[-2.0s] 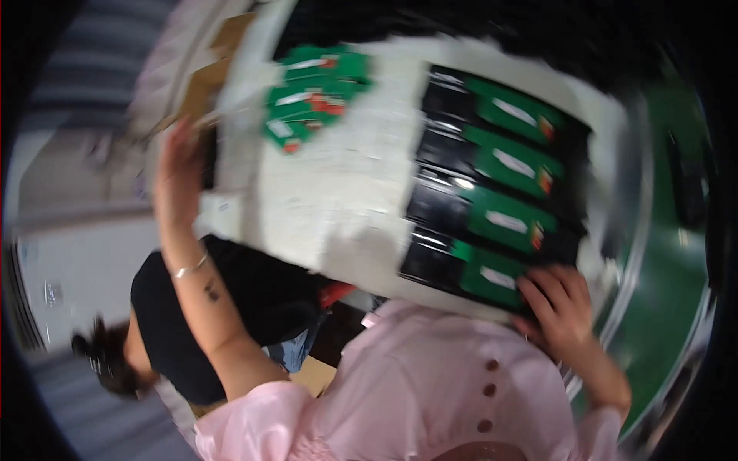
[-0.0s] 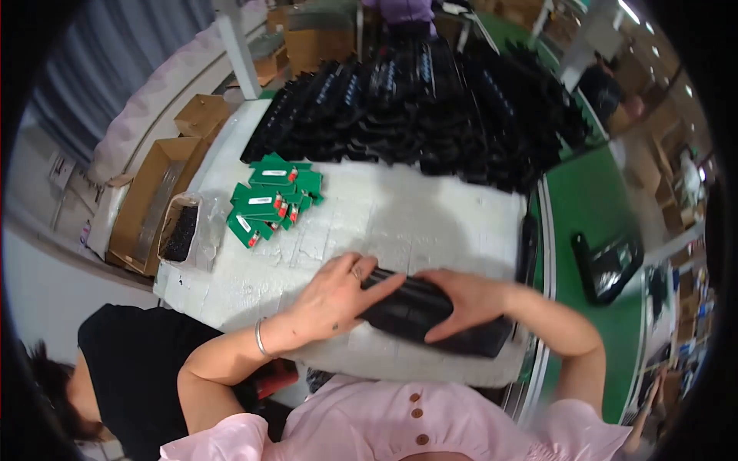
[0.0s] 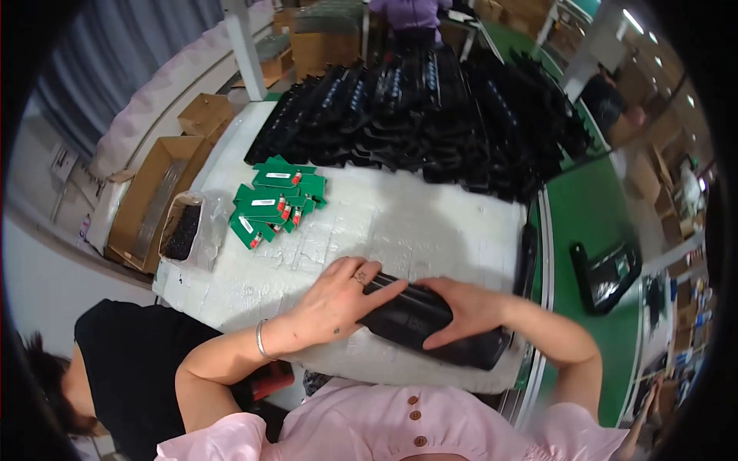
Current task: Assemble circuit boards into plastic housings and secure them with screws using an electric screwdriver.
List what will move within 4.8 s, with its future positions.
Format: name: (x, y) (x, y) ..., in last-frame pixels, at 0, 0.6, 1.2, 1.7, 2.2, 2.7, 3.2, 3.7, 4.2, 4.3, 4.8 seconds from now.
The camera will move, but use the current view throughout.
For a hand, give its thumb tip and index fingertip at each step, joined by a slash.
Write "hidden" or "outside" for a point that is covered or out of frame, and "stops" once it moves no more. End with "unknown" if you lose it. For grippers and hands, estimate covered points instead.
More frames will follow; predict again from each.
stack of assembled black housings: (427, 320) hidden hidden hidden (587, 429) (587, 429) (587, 429) (587, 429) (587, 429) (587, 429) hidden
black plastic housing: hidden hidden hidden (249, 110) (405, 253) (411, 310) (395, 342) stops
black plastic housing: hidden hidden hidden hidden (401, 221) (419, 279) (401, 293) (402, 284) (402, 295) (403, 294) (402, 302)
black plastic housing: hidden hidden hidden hidden hidden hidden hidden hidden (295, 114) (297, 110) (405, 86)
left hand: (365, 312)/(399, 272) (279, 86)/(268, 97) (286, 109)/(275, 120) (240, 113)/(243, 107) (367, 220)/(370, 217) (376, 258)/(383, 253) (325, 97)/(321, 100) (320, 83)/(307, 88) (309, 96)/(294, 99) (309, 93)/(298, 93) (344, 126)/(340, 119)
right hand: (430, 345)/(418, 286) (624, 386)/(621, 382) (640, 364)/(648, 367) (632, 326)/(643, 317) (500, 308)/(506, 267) (440, 325)/(432, 301) (413, 359)/(422, 319) (402, 302)/(403, 274) (398, 310)/(399, 283) (398, 306)/(399, 280) (464, 297)/(467, 269)

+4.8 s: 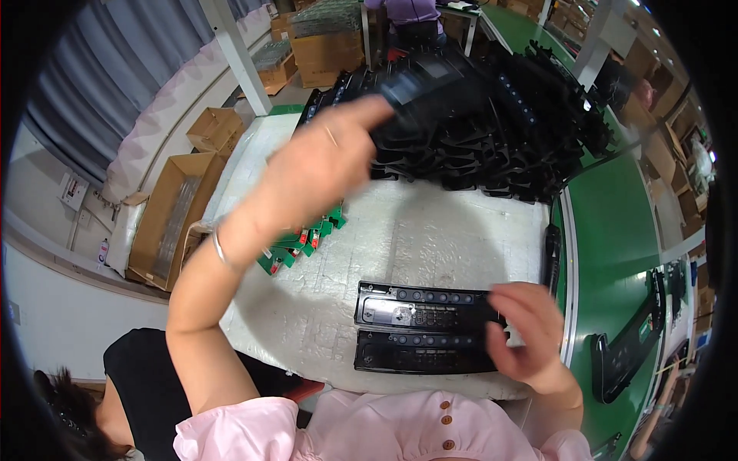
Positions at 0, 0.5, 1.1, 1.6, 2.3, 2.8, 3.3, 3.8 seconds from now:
black plastic housing: (415, 95) (433, 257) (430, 279) stops
black plastic housing: hidden hidden (317, 59) (449, 214) (430, 228) stops
left hand: (354, 152)/(349, 147) (433, 234)/(425, 226) (333, 90)/(306, 62) (412, 240)/(438, 209) (369, 274)/(359, 241) (308, 288)/(299, 276) (287, 274)/(265, 254) (285, 276)/(267, 257)
right hand: (488, 325)/(492, 300) (469, 247)/(463, 220) (466, 277)/(459, 256) (530, 226)/(527, 209) (505, 264)/(510, 237) (289, 211)/(289, 194) (294, 206)/(298, 192) (287, 204)/(288, 185)

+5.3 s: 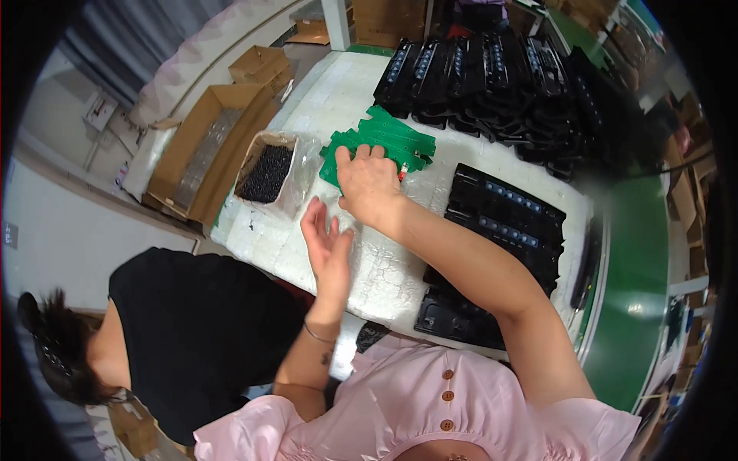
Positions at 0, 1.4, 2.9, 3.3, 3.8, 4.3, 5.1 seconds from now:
green circuit board: hidden (423, 188) (487, 186) (502, 243) (501, 243) (508, 239) (508, 239)
green circuit board: hidden hidden (449, 203) (434, 196) (437, 198) (449, 201) (503, 282)
green circuit board: hidden hidden hidden (426, 209) (428, 206) (440, 208) (436, 196)
left hand: (342, 228)/(321, 200) (441, 178)/(447, 170) (457, 211)/(454, 184) (447, 193)/(440, 172) (446, 192)/(437, 172) (453, 194)/(451, 173) (448, 185)/(454, 176)
right hand: (348, 198)/(353, 161) (540, 226)/(540, 201) (520, 233)/(526, 201) (531, 271)/(532, 243) (531, 265)/(533, 248) (523, 261)/(529, 242) (523, 311)/(524, 290)

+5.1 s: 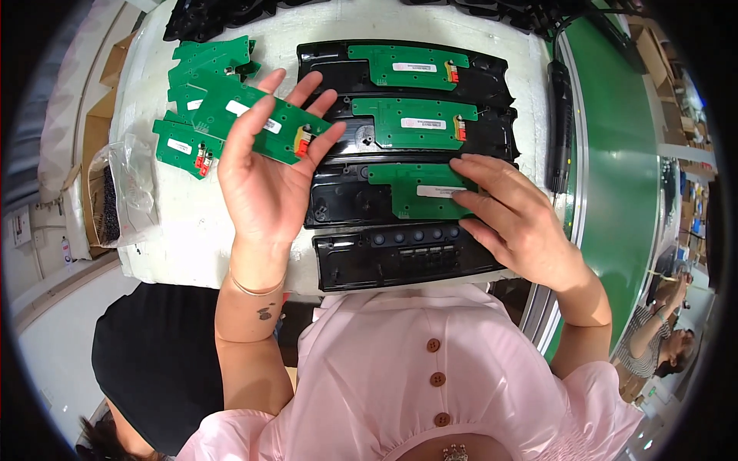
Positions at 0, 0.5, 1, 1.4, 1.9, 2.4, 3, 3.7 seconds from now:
green circuit board: (429, 191) (414, 188) (415, 188) (409, 186) (426, 194) stops
green circuit board: (258, 119) (257, 121) (255, 122) (257, 122) (299, 124) (444, 245) (422, 252) (416, 253)
left hand: (258, 98)/(285, 70) (263, 102)/(289, 74) (263, 104)/(288, 74) (263, 103)/(288, 73) (285, 113)/(348, 71) (306, 224)/(278, 161) (378, 276)/(375, 260) (343, 262)/(339, 246)
right hand: (476, 224)/(468, 197) (465, 221)/(459, 194) (462, 220)/(456, 191) (420, 230)/(408, 198) (421, 215)/(427, 177) (488, 262)/(483, 234) (470, 275)/(466, 252) (481, 257)/(480, 237)

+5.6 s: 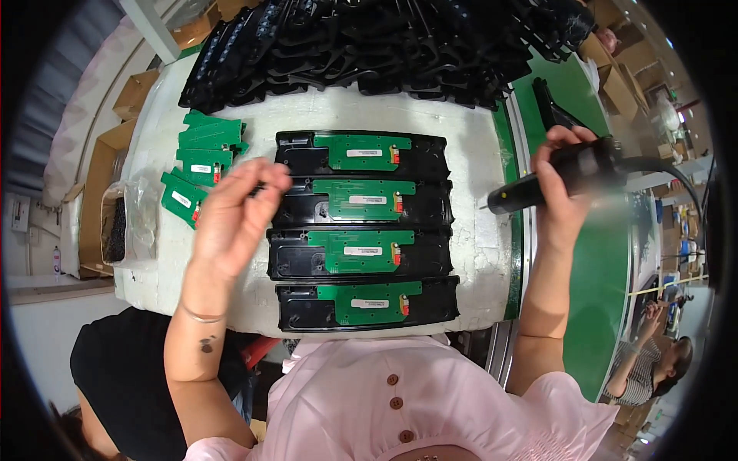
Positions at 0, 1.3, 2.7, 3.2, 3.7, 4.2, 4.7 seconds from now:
black electric screwdriver: (559, 176) (478, 191) (465, 99) (442, 147) (450, 59) (436, 51) (453, 97)
handful of small black screws: (258, 188) (359, 217) (351, 211) (350, 213) (364, 220) (353, 217) (337, 203)
left hand: (239, 166)/(258, 160) (355, 183)/(374, 191) (349, 183)/(364, 180) (345, 181)/(369, 184) (365, 196)/(383, 199) (360, 192)/(374, 189) (333, 171)/(350, 173)
right hand: (543, 164)/(572, 128) (538, 286)/(597, 169) (460, 81)/(460, 35) (492, 203)/(523, 114) (417, 51)/(415, 37) (396, 44)/(403, 32) (469, 86)/(461, 19)

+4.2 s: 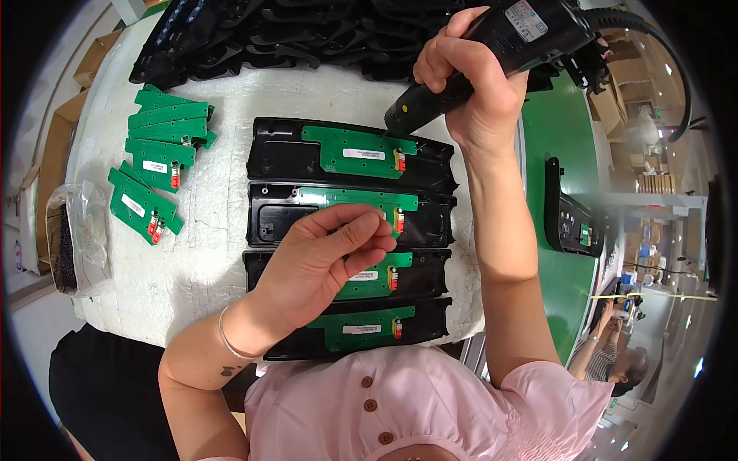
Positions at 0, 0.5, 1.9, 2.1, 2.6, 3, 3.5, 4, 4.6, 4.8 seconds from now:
black electric screwdriver: (490, 60) (553, 176) (419, 31) (422, 30) (555, 228) (558, 235) (464, 74) (366, 14) (435, 30) (531, 188)
handful of small black screws: (352, 249) (334, 231) (333, 228) (323, 223) (322, 228) (326, 233) (331, 223) (328, 227) (312, 220) (311, 217)
left hand: (363, 220)/(378, 213) (329, 190)/(350, 193) (363, 211)/(382, 201) (354, 207)/(372, 197) (323, 186)/(345, 173) (320, 184)/(346, 181) (322, 169)/(369, 175) (363, 209)/(381, 215) (321, 173)/(339, 164) (310, 168)/(329, 163)
right hand: (452, 40)/(459, 25) (595, 192)/(631, 112) outside/(386, 8) (405, 25)/(413, 12) (648, 323)/(693, 208) (646, 338)/(700, 227) (448, 60)/outside outside (434, 10)/outside unknown

